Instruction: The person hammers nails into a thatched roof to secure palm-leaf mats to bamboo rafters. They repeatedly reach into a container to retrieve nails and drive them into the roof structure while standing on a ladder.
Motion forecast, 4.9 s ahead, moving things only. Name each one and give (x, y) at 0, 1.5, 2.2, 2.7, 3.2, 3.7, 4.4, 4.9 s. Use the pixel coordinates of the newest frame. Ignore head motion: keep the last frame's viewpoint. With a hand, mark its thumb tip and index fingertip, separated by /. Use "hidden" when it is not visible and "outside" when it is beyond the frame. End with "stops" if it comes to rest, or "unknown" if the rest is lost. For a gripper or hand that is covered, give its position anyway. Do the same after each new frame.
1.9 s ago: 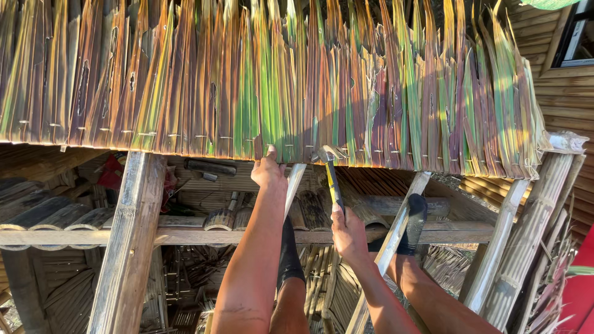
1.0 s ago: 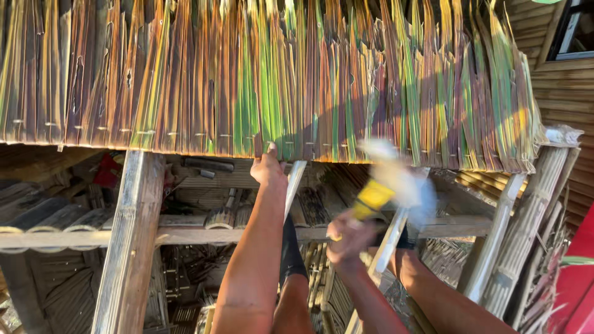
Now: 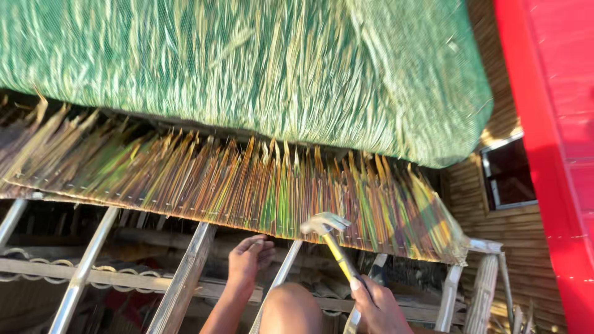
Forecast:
claw hammer with yellow and black handle: (342, 260) outside (245, 206) (236, 221) (224, 216) (235, 219) (232, 228) (222, 209)
left hand: (258, 240)/(264, 235) outside (195, 219)/(197, 213) (210, 214)/(211, 211) (210, 214)/(212, 210) (196, 212)/(198, 204) (198, 216)/(197, 216) (199, 219)/(194, 225)
right hand: (354, 279)/(354, 296) outside (252, 214)/(257, 228) (243, 234)/(252, 241) (229, 231)/(237, 237) (239, 237)/(240, 244) (238, 239)/(240, 251) (227, 223)/(229, 234)

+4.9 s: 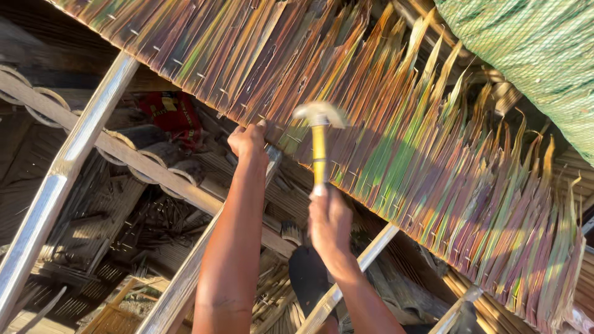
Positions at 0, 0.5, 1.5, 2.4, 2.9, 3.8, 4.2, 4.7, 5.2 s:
claw hammer with yellow and black handle: (319, 156) (402, 215) (308, 166) outside outside outside outside outside (74, 181)
left hand: (261, 118)/(251, 122) (259, 124)/(248, 132) (171, 219)/(164, 206) outside outside outside outside unknown
right hand: (320, 191)/(312, 202) (364, 232)/(344, 215) (323, 192)/(335, 207) outside outside outside outside outside (48, 205)/(41, 211)

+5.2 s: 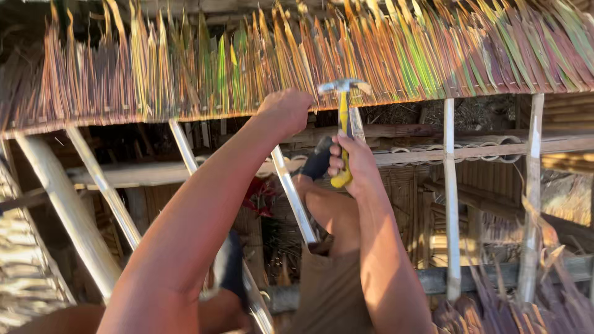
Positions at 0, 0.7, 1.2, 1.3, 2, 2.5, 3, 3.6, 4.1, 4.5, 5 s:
claw hammer with yellow and black handle: (343, 121) (217, 167) (239, 141) (254, 145) (250, 150) (255, 158) (247, 159) outside outside outside outside
left hand: (299, 116)/(304, 113) (217, 125)/(218, 129) (235, 109)/(237, 112) (248, 116)/(250, 121) (250, 124)/(250, 130) (254, 130)/(253, 136) (234, 128)/(234, 136) outside outside outside outside
right hand: (341, 133)/(337, 141) (223, 181)/(226, 190) (332, 137)/(330, 125) (337, 141)/(339, 129) (347, 127)/(345, 124) (350, 142)/(349, 143) (242, 167)/(248, 169) outside outside outside outside

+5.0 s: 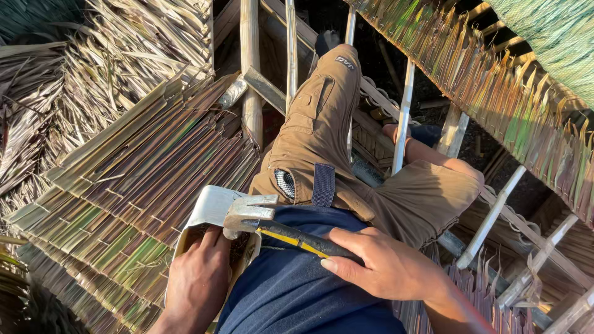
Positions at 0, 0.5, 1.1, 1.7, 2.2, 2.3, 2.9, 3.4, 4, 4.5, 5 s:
claw hammer with yellow and black handle: (290, 237) (407, 112) (420, 78) (422, 80) (418, 88) (419, 87) (435, 60) (462, 65) (427, 96) (286, 216) (263, 231)
left hand: (224, 258)/(227, 231) (345, 43)/(343, 36) (408, 62)/(408, 60) (406, 69)/(408, 69) (390, 66)/(386, 62) (389, 66)/(386, 63) (389, 65)/(386, 66) (387, 67)/(384, 70) (375, 16)/(375, 22) (199, 244)/(200, 225) (208, 241)/(207, 233)
right hand: (331, 266)/(329, 249) (407, 155)/(399, 146) (417, 87)/(412, 97) (418, 88)/(415, 99) (414, 97)/(408, 107) (414, 97)/(409, 106) (430, 72)/(425, 83) (448, 70)/(437, 76) (430, 116)/(419, 134) (326, 251)/(333, 269) (296, 258)/(322, 263)

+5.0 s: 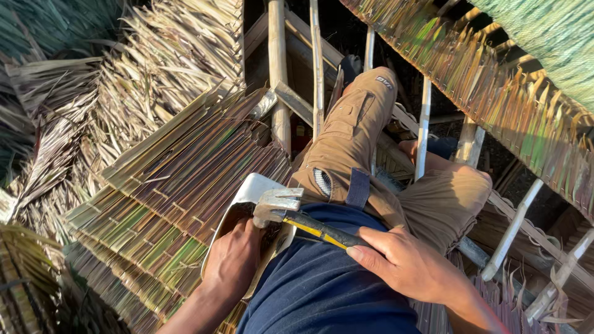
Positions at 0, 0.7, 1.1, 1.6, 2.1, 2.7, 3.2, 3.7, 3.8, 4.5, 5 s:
claw hammer with yellow and black handle: (314, 227) (424, 59) (386, 44) (390, 35) (388, 45) (386, 42) (380, 49) (385, 36) (395, 32) (387, 34) (381, 49)
left hand: (252, 239)/(251, 232) (368, 13)/(371, 12) (373, 28)/(375, 25) (369, 36)/(371, 34) (364, 23)/(358, 18) (361, 27)/(360, 29) (355, 36)/(353, 36) (353, 37)/(351, 38) (355, 34)/(353, 35) (354, 39)/(353, 40) (352, 38)/(350, 39)
right hand: (348, 251)/(368, 258) (423, 73)/(417, 84) (384, 53)/(383, 63) (388, 43)/(386, 50) (385, 54)/(382, 66) (384, 49)/(380, 63) (380, 56)/(375, 70) (386, 46)/(382, 56) (391, 42)/(386, 51) (386, 42)/(386, 47) (382, 56)/(382, 67)

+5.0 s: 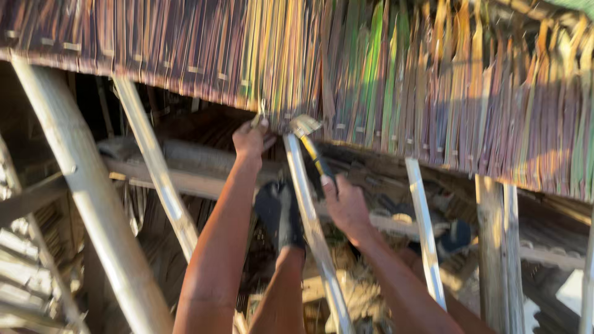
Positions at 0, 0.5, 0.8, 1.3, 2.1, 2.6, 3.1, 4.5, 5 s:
claw hammer with yellow and black handle: (317, 160) outside outside outside hidden hidden hidden hidden hidden
hand saw with blue handle: (28, 199) (28, 199) (28, 199) (28, 199) hidden hidden (24, 199) (169, 106) (176, 136)
left hand: (261, 118)/(260, 115) outside outside outside unknown
right hand: (325, 178)/(331, 185) outside outside outside unknown

